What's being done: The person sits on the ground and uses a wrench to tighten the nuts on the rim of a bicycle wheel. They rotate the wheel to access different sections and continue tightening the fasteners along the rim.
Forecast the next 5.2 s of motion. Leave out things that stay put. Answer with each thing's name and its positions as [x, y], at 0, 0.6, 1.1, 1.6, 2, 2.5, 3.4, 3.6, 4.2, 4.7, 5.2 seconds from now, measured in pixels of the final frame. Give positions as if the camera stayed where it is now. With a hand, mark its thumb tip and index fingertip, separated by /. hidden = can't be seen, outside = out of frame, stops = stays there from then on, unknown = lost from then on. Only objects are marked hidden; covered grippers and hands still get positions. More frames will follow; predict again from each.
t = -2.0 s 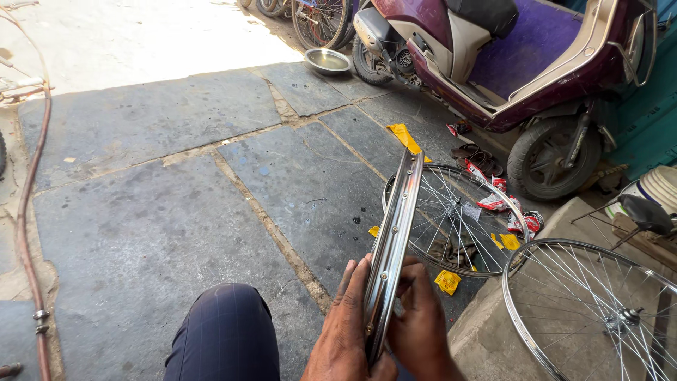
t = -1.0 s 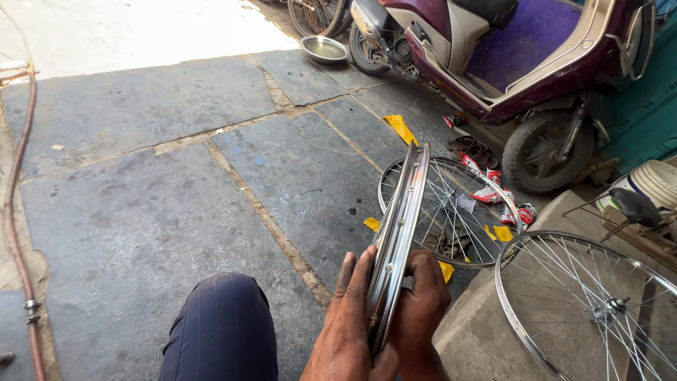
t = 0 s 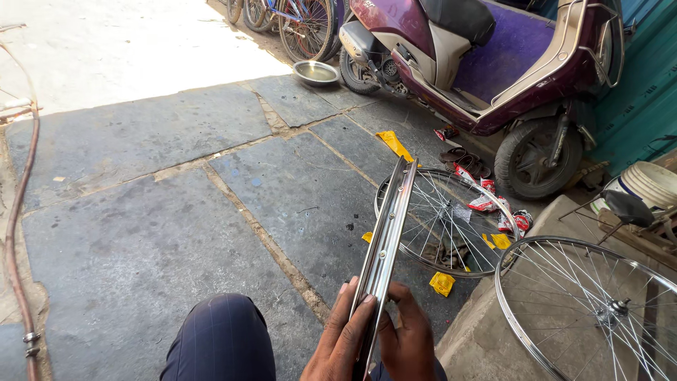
chrome bicycle wheel: [384, 265] [383, 257] [379, 255] [375, 255] [379, 259] [380, 255] [375, 254] [375, 259] [375, 253] [371, 253] [375, 259]
left hand: [367, 337]/[369, 296] [355, 351]/[352, 262] [347, 352]/[342, 263] [350, 352]/[335, 264] [353, 354]/[341, 267] [350, 353]/[338, 270] [345, 353]/[332, 273] [346, 351]/[334, 272] [350, 355]/[336, 274] [344, 355]/[332, 273] [341, 360]/[332, 279]
right hand: [377, 300]/[383, 287] [372, 286]/[371, 261] [375, 286]/[370, 266] [363, 285]/[354, 264] [365, 271]/[374, 261] [352, 276]/[356, 261] [366, 291]/[365, 266] [358, 281]/[362, 258] [363, 282]/[363, 263] [372, 287]/[363, 262] [344, 283]/[340, 266]

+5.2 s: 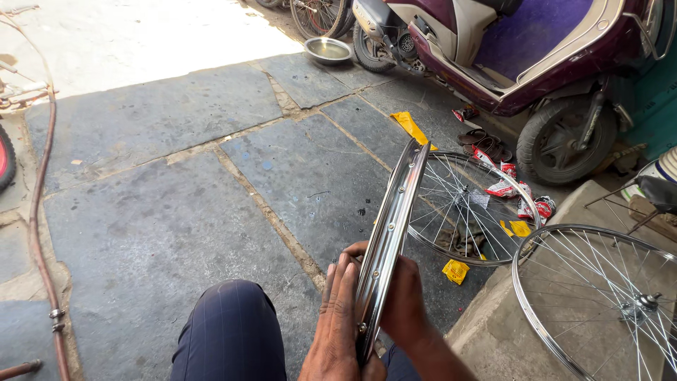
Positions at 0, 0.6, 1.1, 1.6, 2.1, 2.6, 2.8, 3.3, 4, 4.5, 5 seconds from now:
small metal spoke wrench: hidden [398, 280] [394, 284] [389, 290] [390, 284] [387, 289] [386, 291] [385, 290] [404, 282] hidden hidden
left hand: [352, 353]/[344, 269] [364, 345]/[345, 264] [366, 340]/[366, 314] [361, 331]/[367, 265] [363, 331]/[371, 264] [366, 325]/[374, 263] [361, 331]/[369, 264] [361, 326]/[370, 262] [378, 333]/[355, 249] [379, 331]/[355, 247] [384, 327]/[353, 246]
right hand: [356, 273]/[352, 255] [376, 266]/[385, 264] [389, 297]/[394, 289] [373, 276]/[388, 262] [370, 267]/[388, 253] [372, 266]/[387, 253] [370, 288]/[381, 267] [374, 287]/[384, 266] [382, 266]/[399, 257] [390, 276]/[404, 262] [388, 281]/[398, 256]

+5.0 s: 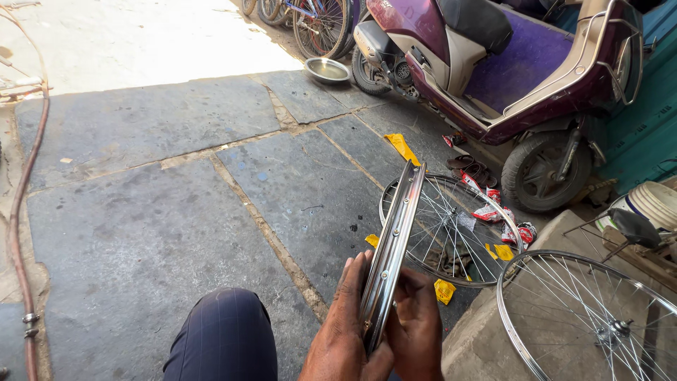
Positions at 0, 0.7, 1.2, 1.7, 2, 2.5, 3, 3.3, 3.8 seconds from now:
left hand: [380, 338]/[353, 257] [373, 335]/[373, 292] [369, 331]/[382, 279] [364, 337]/[378, 277] [372, 342]/[383, 281] [363, 335]/[368, 275] [355, 336]/[352, 268] [365, 322]/[352, 269] [366, 333]/[355, 266]
right hand: [384, 293]/[395, 269] [389, 288]/[378, 277] [385, 288]/[382, 273] [375, 289]/[378, 271] [379, 275]/[384, 261] [376, 278]/[382, 268] [383, 299]/[388, 288] [368, 276]/[362, 262] [380, 275]/[385, 266]

